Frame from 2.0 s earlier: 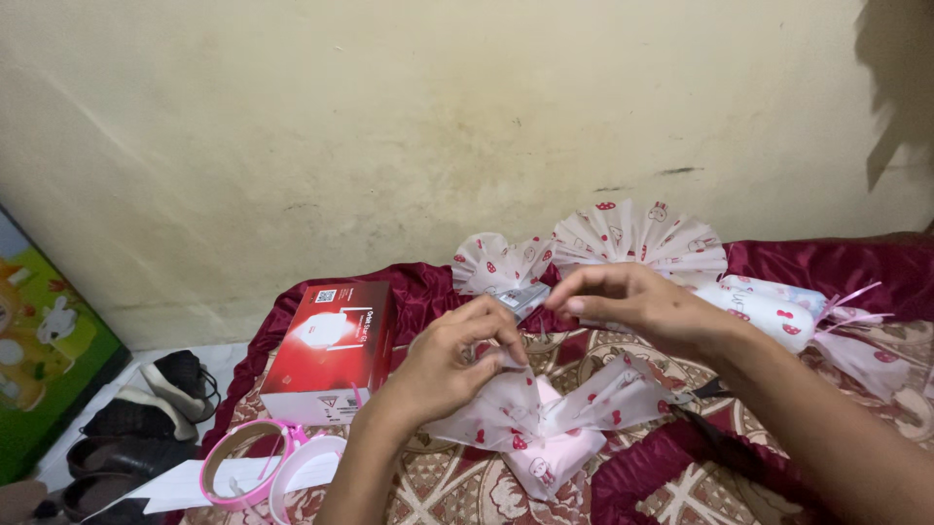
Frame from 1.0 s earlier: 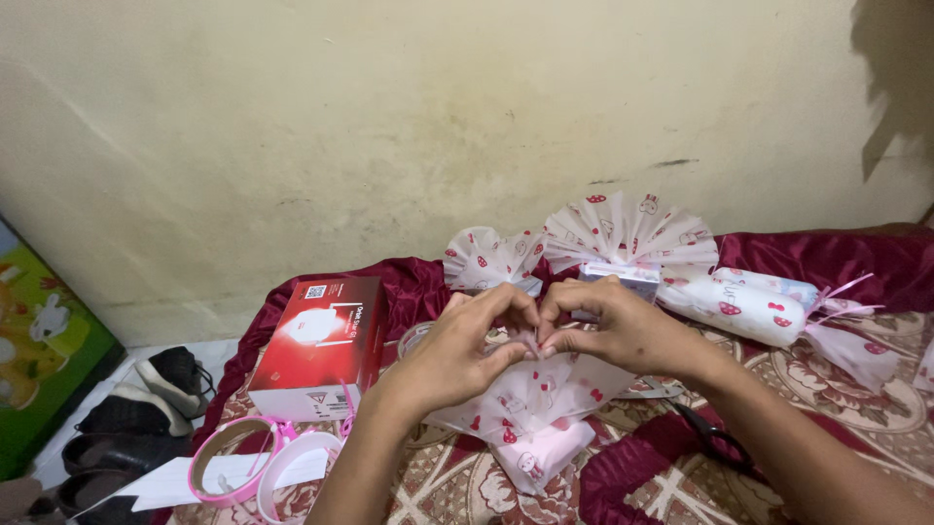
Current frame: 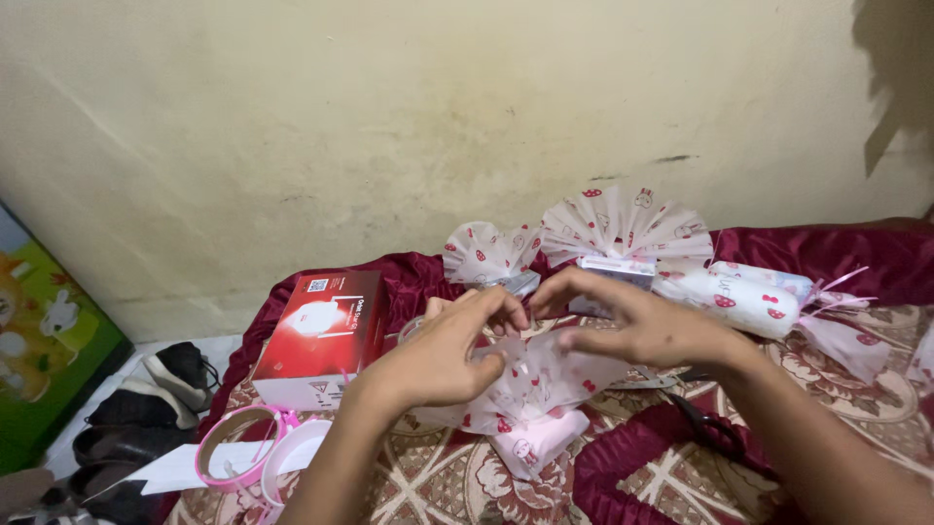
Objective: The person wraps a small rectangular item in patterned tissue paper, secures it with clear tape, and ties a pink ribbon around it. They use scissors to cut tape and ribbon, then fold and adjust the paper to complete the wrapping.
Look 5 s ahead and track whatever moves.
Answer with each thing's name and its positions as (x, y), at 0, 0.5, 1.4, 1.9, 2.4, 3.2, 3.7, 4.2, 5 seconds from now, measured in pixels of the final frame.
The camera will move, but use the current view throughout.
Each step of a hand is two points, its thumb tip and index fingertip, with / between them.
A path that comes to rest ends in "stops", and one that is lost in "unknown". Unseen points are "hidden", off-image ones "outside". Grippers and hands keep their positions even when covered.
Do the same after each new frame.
small pink gift wrapped in patterned tissue: (531, 405) (527, 404) (576, 333) (555, 328) stops
bright pink ribbon roll: (239, 446) (239, 446) (239, 446) (239, 446) (258, 414) (203, 385) (311, 321) (512, 358) (532, 371)
left hand: (504, 361)/(518, 321) (455, 484)/(464, 465) (542, 424)/(525, 376) (530, 420)/(512, 367) (312, 378)/(321, 368) (191, 357)/(186, 344) (296, 286)/(286, 276) (490, 347)/(482, 312) (505, 356)/(494, 324)
right hand: (560, 341)/(538, 306) (639, 409)/(618, 360) (635, 394)/(610, 344) (658, 370)/(644, 327) (661, 381)/(652, 353) (680, 366)/(684, 345) (662, 318)/(650, 309) (515, 401)/(526, 291) (547, 394)/(545, 349)

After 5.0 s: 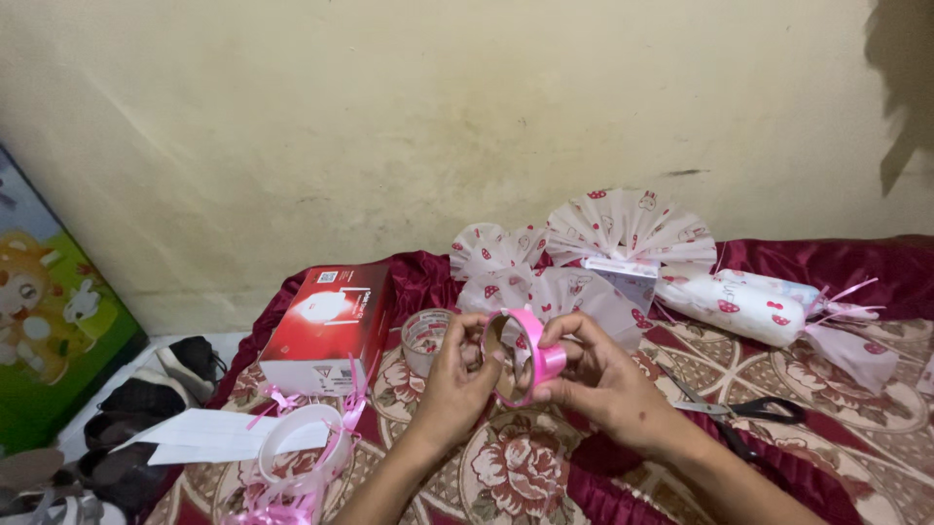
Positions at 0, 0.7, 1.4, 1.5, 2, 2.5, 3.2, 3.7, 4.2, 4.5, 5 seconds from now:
bright pink ribbon roll: (518, 357) (517, 397) (553, 443) (555, 442) (549, 438) stops
black-handled scissors: (725, 413) (725, 413) (725, 413) (725, 413) (725, 413) (725, 413) (746, 420) (741, 422) (757, 426) (726, 448) (658, 410)
left hand: (502, 353)/(494, 323) (501, 361)/(504, 335) (569, 407)/(581, 387) (565, 404)/(582, 385) (556, 395)/(550, 356) (565, 400)/(584, 371) (551, 392)/(562, 343) (550, 393)/(560, 342) (551, 394)/(560, 343) (555, 395)/(564, 343) (557, 404)/(572, 348)
right hand: (539, 389)/(540, 347) (559, 354)/(566, 355) (581, 325)/(582, 321) (587, 319)/(590, 316) (585, 305)/(593, 279) (597, 295)/(596, 260) (758, 468)/(736, 402) (777, 482)/(739, 395) (805, 496)/(754, 410) (726, 522)/(685, 441) (668, 484)/(622, 411)

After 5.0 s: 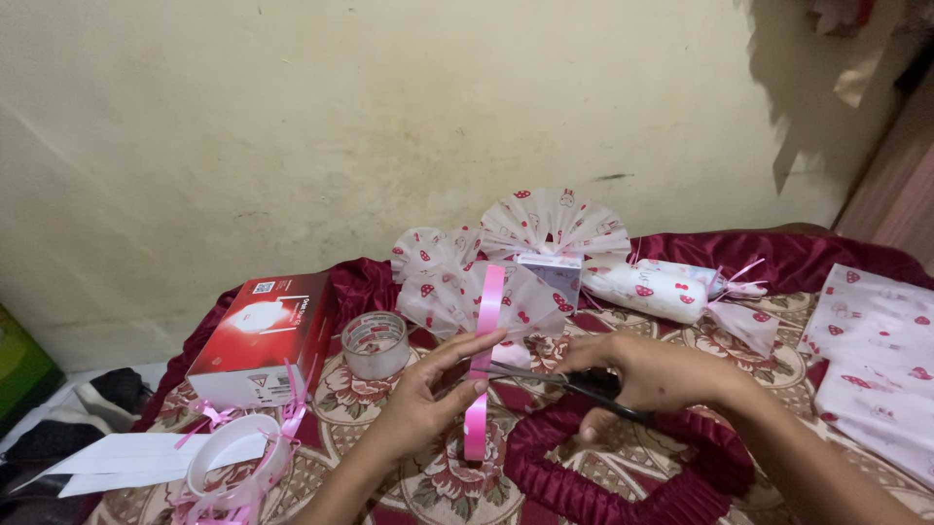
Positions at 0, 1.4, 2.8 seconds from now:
bright pink ribbon roll: (474, 420) (432, 479) hidden
black-handled scissors: (572, 384) (572, 444) (574, 442)
short strip of pink ribbon: hidden (476, 320) (644, 280)
left hand: (484, 389)/(496, 336) (446, 368)/(469, 353) (573, 393)/(584, 391)
right hand: (584, 450)/(547, 392) (644, 469)/(545, 410) (663, 264)/(668, 258)

